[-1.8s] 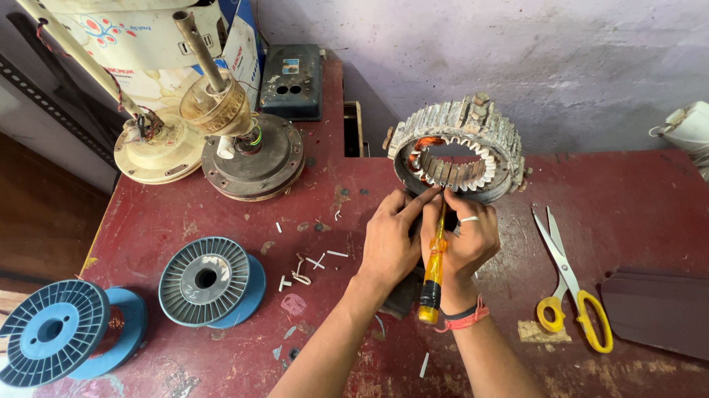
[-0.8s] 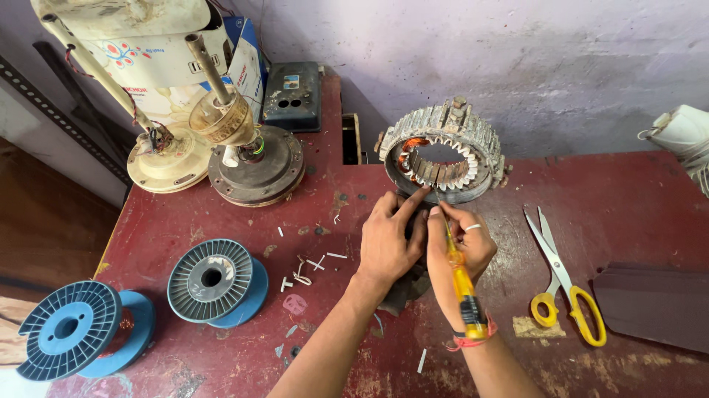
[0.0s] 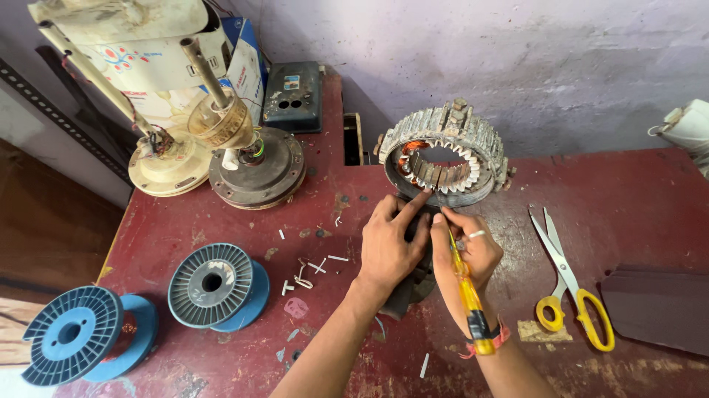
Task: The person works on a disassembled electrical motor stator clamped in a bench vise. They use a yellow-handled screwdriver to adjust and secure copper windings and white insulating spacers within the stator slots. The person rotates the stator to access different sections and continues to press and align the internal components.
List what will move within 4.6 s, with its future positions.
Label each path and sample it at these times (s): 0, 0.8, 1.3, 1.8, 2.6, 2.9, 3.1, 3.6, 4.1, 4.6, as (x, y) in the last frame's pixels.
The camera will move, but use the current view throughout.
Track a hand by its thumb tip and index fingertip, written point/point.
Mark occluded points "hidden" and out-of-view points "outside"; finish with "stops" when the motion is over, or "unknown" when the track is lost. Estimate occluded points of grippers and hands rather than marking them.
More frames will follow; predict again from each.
yellow-handled screwdriver: (465, 283) (468, 283) (467, 272) (456, 270) (437, 268) (437, 268) (434, 262) (416, 254) (416, 247) (474, 290)
left hand: (427, 219)/(428, 190) (423, 192)/(411, 204) (415, 192)/(409, 192) (415, 192)/(411, 191) (413, 194)/(411, 190) (416, 194)/(414, 192) (414, 195)/(411, 191) (410, 196)/(412, 189) (410, 195)/(410, 193) (410, 202)/(403, 186)
right hand: (439, 217)/(445, 209) (439, 221)/(444, 215) (430, 210)/(434, 204) (424, 206)/(427, 205) (419, 203)/(423, 203) (419, 203)/(421, 204) (413, 204)/(420, 199) (411, 205)/(419, 193) (411, 200)/(418, 189) (440, 227)/(449, 215)

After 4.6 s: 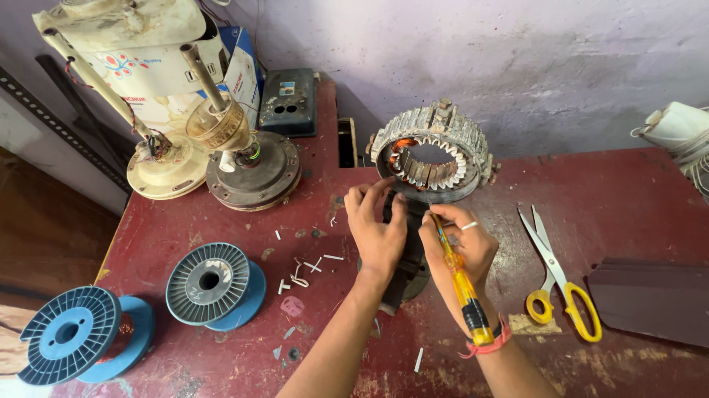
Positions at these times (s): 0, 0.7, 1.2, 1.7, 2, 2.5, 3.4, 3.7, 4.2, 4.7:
yellow-handled screwdriver: (460, 276) (455, 265) (467, 272) (460, 266) (437, 268) (415, 251) (417, 255) (419, 257) (440, 269) (434, 222)
left hand: (400, 196)/(392, 182) (414, 187)/(378, 185) (416, 189)/(380, 188) (420, 191)/(383, 190) (417, 190)/(384, 193) (413, 189)/(383, 192) (407, 185)/(377, 190) stops
right hand: (427, 218)/(436, 207) (422, 210)/(428, 203) (431, 214)/(438, 208) (429, 214)/(434, 207) (422, 211)/(427, 207) (412, 202)/(420, 193) (412, 206)/(422, 192) (418, 203)/(423, 200) (420, 205)/(427, 199) (413, 174)/(419, 167)

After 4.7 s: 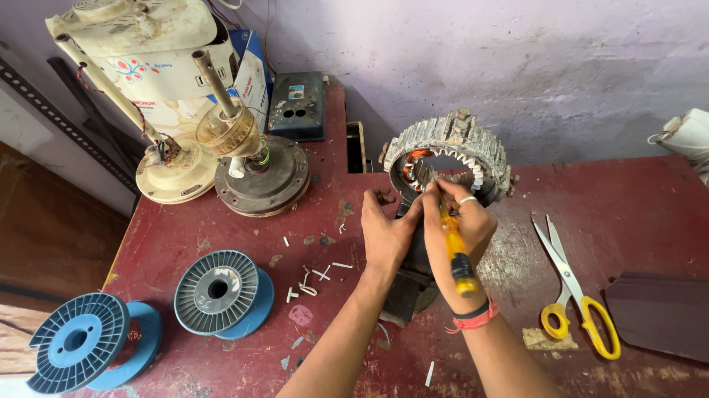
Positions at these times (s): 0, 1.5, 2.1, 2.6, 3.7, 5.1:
yellow-handled screwdriver: (452, 234) (422, 264) (421, 267) (428, 268) (484, 347) (505, 349)
dark metal bench vise: (412, 274) (412, 274) (412, 274) (412, 274) (455, 257) (424, 242)
left hand: (423, 199)/(388, 196) (415, 202)/(388, 196) (414, 201)/(388, 198) (416, 200)/(390, 197) (448, 225)/(435, 192) (413, 260)/(405, 194)
right hand: (431, 184)/(437, 177) (413, 213)/(420, 208) (410, 217)/(419, 206) (416, 214)/(421, 206) (461, 296)/(463, 286) (484, 296)/(485, 286)

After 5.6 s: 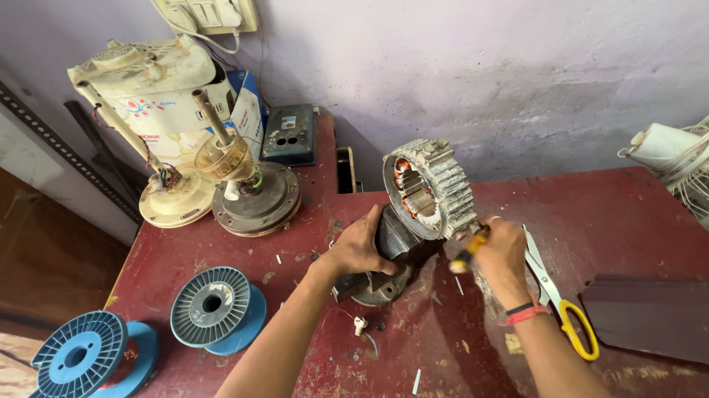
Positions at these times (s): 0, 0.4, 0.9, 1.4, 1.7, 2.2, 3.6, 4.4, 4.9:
yellow-handled screwdriver: (476, 243) (491, 237) (493, 364) (467, 377) (486, 359) (485, 351) (503, 321) (518, 337) (500, 276)
motor stator: (429, 189) (426, 189) (428, 203) (416, 212) (417, 211) (418, 202) (441, 226) (453, 259) (447, 261)
dark metal bench vise: (395, 250) (394, 248) (413, 246) (400, 276) (405, 274) (422, 265) (428, 284) (442, 301) (433, 268)
left hand: (393, 271)/(384, 206) (391, 270)/(387, 210) (372, 246)/(380, 180) (381, 250)/(388, 234) (386, 259)/(386, 234) (399, 279)/(381, 223) (408, 295)/(411, 284) (414, 312)/(410, 299) (392, 235)/(374, 171)
right hand: (481, 231)/(478, 224) (487, 232)/(487, 229) (448, 320)/(461, 339) (429, 335)/(441, 358) (460, 296)/(465, 312) (436, 296)/(445, 274) (486, 257)/(481, 263) (492, 261)/(486, 264) (491, 223)/(484, 229)

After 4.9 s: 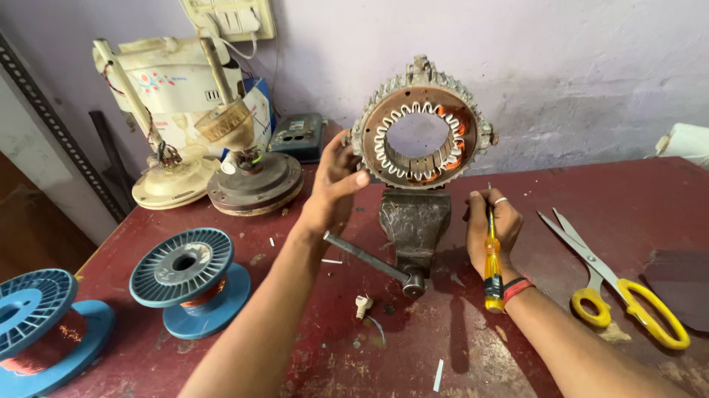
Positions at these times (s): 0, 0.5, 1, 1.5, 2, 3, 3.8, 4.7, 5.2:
yellow-handled screwdriver: (492, 254) (507, 217) (549, 194) (501, 215) (523, 190) (537, 181) (473, 190) (477, 241) (477, 241)
motor stator: (420, 128) (409, 114) (403, 111) (407, 112) (408, 114) (414, 118) (422, 116) stops
thin copper wire: hidden hidden hidden hidden hidden hidden hidden (439, 144) (457, 205)
left hand: (366, 178)/(349, 129) (416, 174)/(409, 145) (422, 186)/(417, 153) (422, 183)/(415, 151) (424, 184)/(418, 157) (424, 186)/(417, 159) outside/(172, 1) (416, 135)/(429, 117) (415, 210)/(459, 194)
right hand: (475, 191)/(470, 204) (479, 158)/(465, 167) (473, 138)/(458, 123) (436, 162)/(442, 130) (435, 169)/(426, 133) (447, 175)/(430, 136) (479, 204)/(497, 212) (460, 259)/(433, 218) (464, 287)/(445, 274)

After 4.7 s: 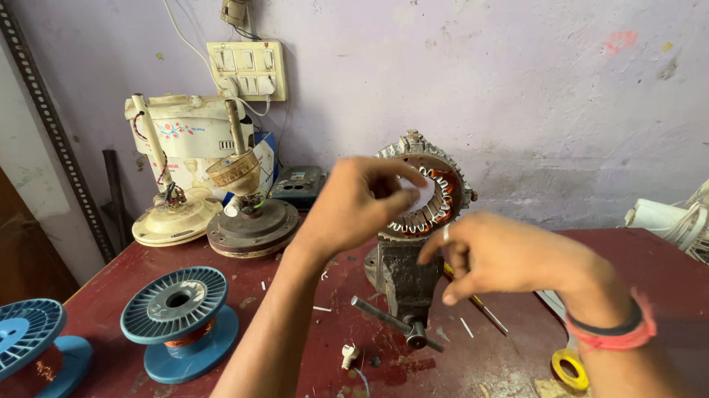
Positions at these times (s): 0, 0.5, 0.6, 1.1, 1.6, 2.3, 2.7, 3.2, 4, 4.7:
motor stator: (421, 188) (421, 188) (421, 188) (421, 188) (421, 188) (421, 188) (421, 188) (406, 184) (400, 188) (396, 188)
thin copper wire: (427, 205) (443, 255) (439, 258) (437, 229) (427, 238) (423, 232) (399, 205) (410, 214) (421, 248) (420, 241)
left hand: (409, 196)/(420, 184) (409, 257)/(446, 246) (415, 257)/(444, 247) (427, 254)/(440, 235) (436, 245)/(426, 233) (416, 228)/(392, 233) (325, 167)/(337, 171) (342, 157)/(392, 166) (349, 158)/(395, 177) (348, 157)/(395, 171)
right hand: (444, 300)/(423, 264) (446, 323)/(432, 314) (451, 320)/(439, 311) (455, 222)/(439, 217) (440, 210)/(428, 215) (442, 213)/(423, 204) (410, 203)/(407, 196) (413, 205)/(400, 192) (431, 207)/(425, 204) (428, 215)/(426, 207)

